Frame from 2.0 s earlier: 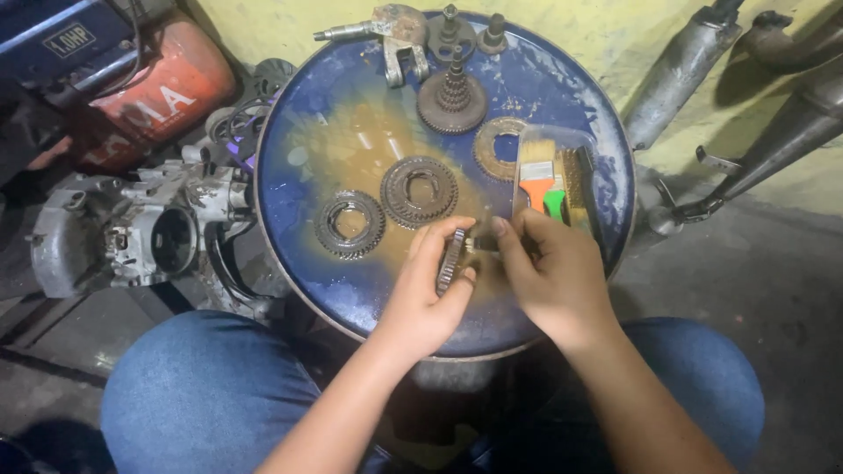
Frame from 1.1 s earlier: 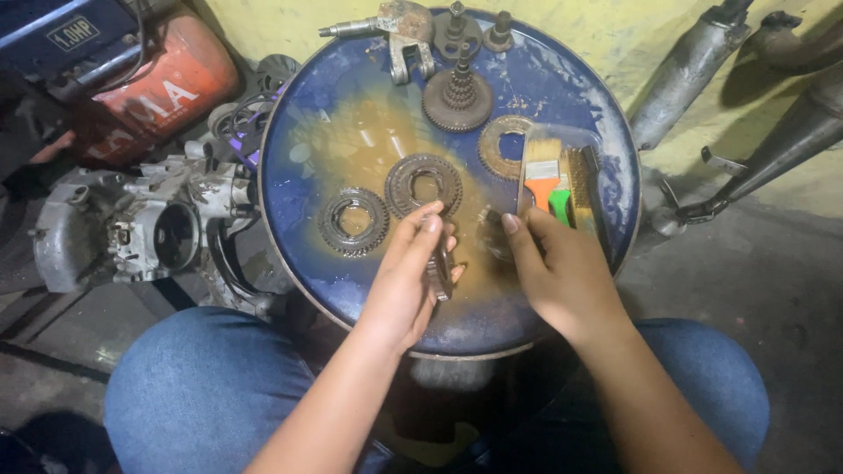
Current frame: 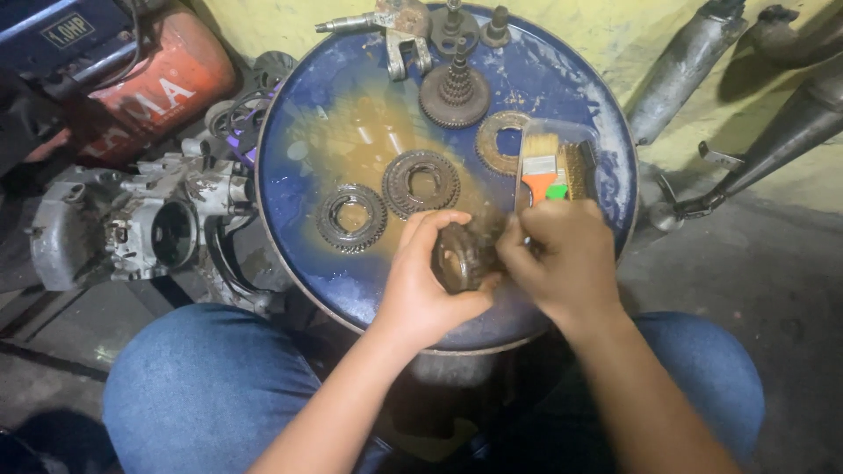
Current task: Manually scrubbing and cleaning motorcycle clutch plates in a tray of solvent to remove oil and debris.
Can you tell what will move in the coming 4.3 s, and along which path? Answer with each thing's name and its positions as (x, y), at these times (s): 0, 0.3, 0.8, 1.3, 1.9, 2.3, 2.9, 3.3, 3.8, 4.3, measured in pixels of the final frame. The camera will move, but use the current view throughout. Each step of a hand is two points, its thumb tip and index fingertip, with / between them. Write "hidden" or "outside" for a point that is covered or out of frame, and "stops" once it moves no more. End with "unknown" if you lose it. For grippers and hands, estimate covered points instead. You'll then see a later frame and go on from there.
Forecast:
right hand: (508, 226)/(542, 259) (500, 229)/(530, 266) (511, 225)/(539, 257) (517, 224)/(545, 260) (508, 230)/(532, 263) (496, 234)/(523, 268) (514, 226)/(538, 261) (508, 229)/(532, 265) (501, 229)/(526, 264) (511, 218)/(537, 254)

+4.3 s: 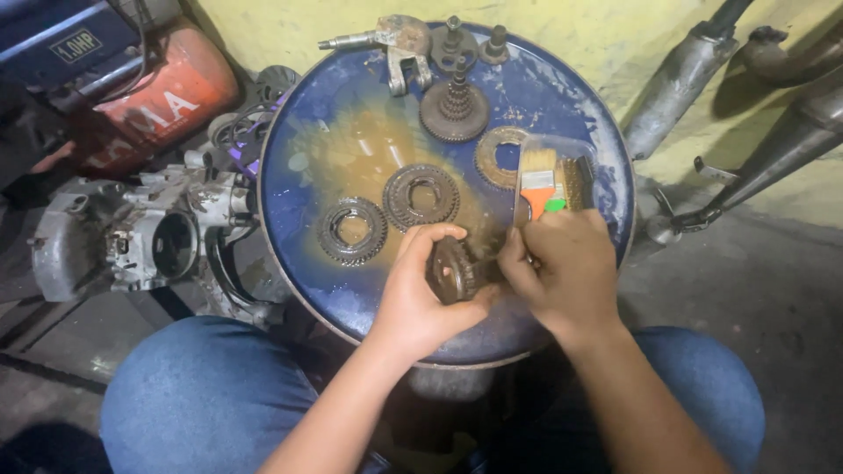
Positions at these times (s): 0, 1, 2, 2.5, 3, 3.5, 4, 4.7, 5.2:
right hand: (511, 233)/(536, 269) (504, 237)/(532, 270) (491, 246)/(515, 282) (508, 236)/(532, 265) (510, 230)/(538, 262) (492, 246)/(521, 282) (487, 254)/(516, 284) (497, 236)/(527, 270) (503, 231)/(533, 263)

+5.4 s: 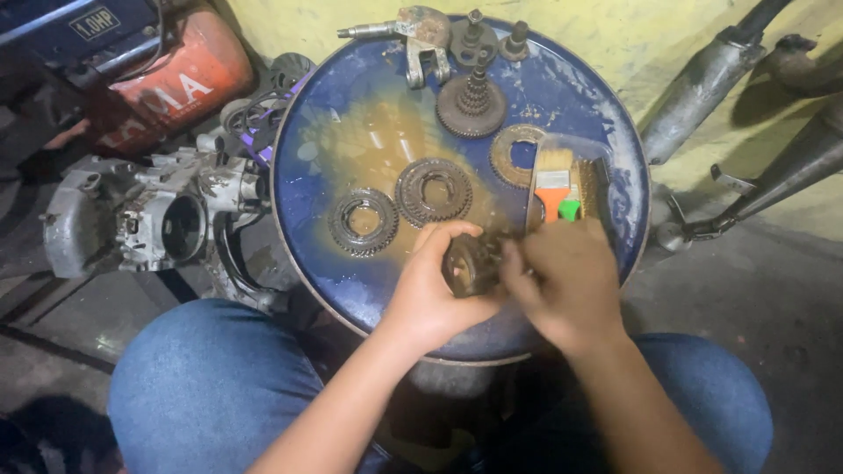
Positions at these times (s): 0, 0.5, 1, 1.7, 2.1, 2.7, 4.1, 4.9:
dark metal ring gear: (468, 266) (463, 265) (464, 266) (468, 272) (477, 280) (483, 286) stops
small scrubbing brush: (499, 257) (500, 254) (505, 255) (508, 253) (513, 258) (512, 254) (509, 260) (517, 257)
left hand: (501, 295)/(477, 235) (500, 295)/(476, 234) (502, 295)/(478, 234) (504, 307)/(486, 240) (506, 319)/(492, 247) (509, 329)/(498, 253) stops
right hand: (505, 248)/(532, 279) (512, 238)/(541, 268) (516, 233)/(547, 262) (519, 233)/(551, 266) (524, 234)/(555, 267) (531, 232)/(558, 269) (519, 241)/(550, 275) (528, 227)/(553, 264)

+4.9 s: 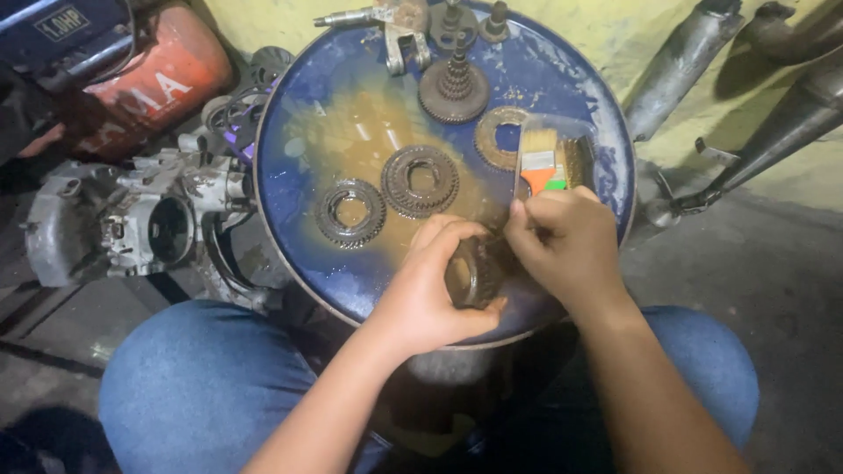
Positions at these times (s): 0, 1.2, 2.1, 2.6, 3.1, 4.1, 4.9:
small scrubbing brush: (503, 241) (497, 237) (487, 250) (491, 241) (484, 248) stops
right hand: (513, 210)/(539, 246) (511, 208)/(536, 244) (496, 217)/(518, 257) (506, 208)/(532, 244) (497, 222)/(525, 253) (501, 216)/(532, 250) (488, 225)/(523, 261)

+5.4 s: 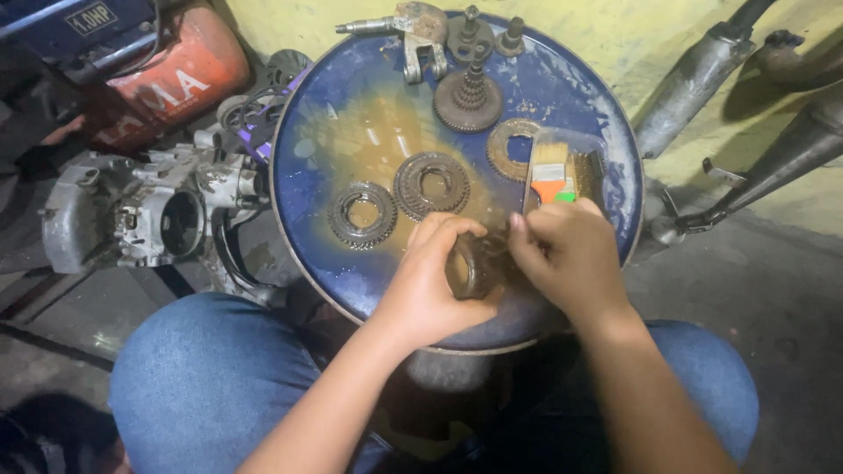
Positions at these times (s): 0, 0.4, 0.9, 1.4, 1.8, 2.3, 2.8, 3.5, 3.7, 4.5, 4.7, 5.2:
right hand: (513, 221)/(542, 256) (513, 219)/(545, 255) (511, 227)/(543, 261) (492, 239)/(528, 274) (496, 240)/(529, 274) (513, 222)/(540, 256) (507, 229)/(538, 263) (515, 223)/(543, 257) (496, 235)/(527, 271) (495, 240)/(527, 272) (512, 227)/(544, 259) (488, 246)/(521, 280)

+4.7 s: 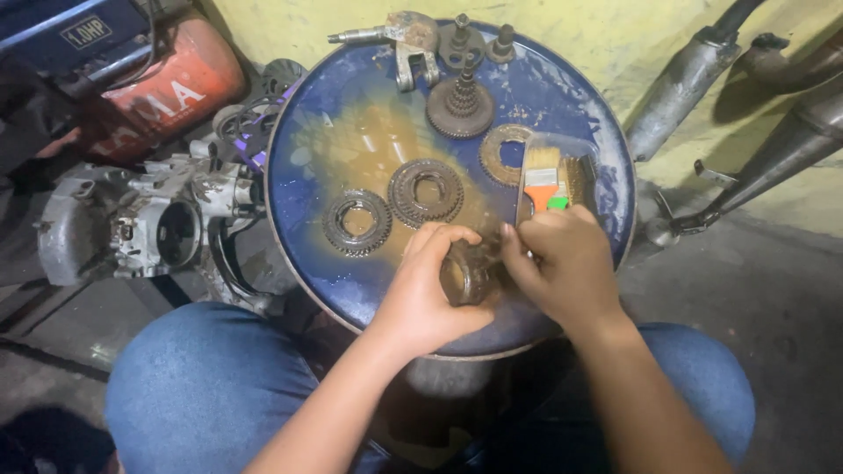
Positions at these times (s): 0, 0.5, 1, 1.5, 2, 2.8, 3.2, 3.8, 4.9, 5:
right hand: (505, 233)/(538, 265) (482, 252)/(515, 285) (490, 247)/(525, 278) (505, 233)/(538, 265) (499, 242)/(531, 270) (500, 240)/(530, 272) (496, 242)/(528, 272) (498, 241)/(527, 273) (484, 256)/(514, 287) (499, 241)/(531, 271)

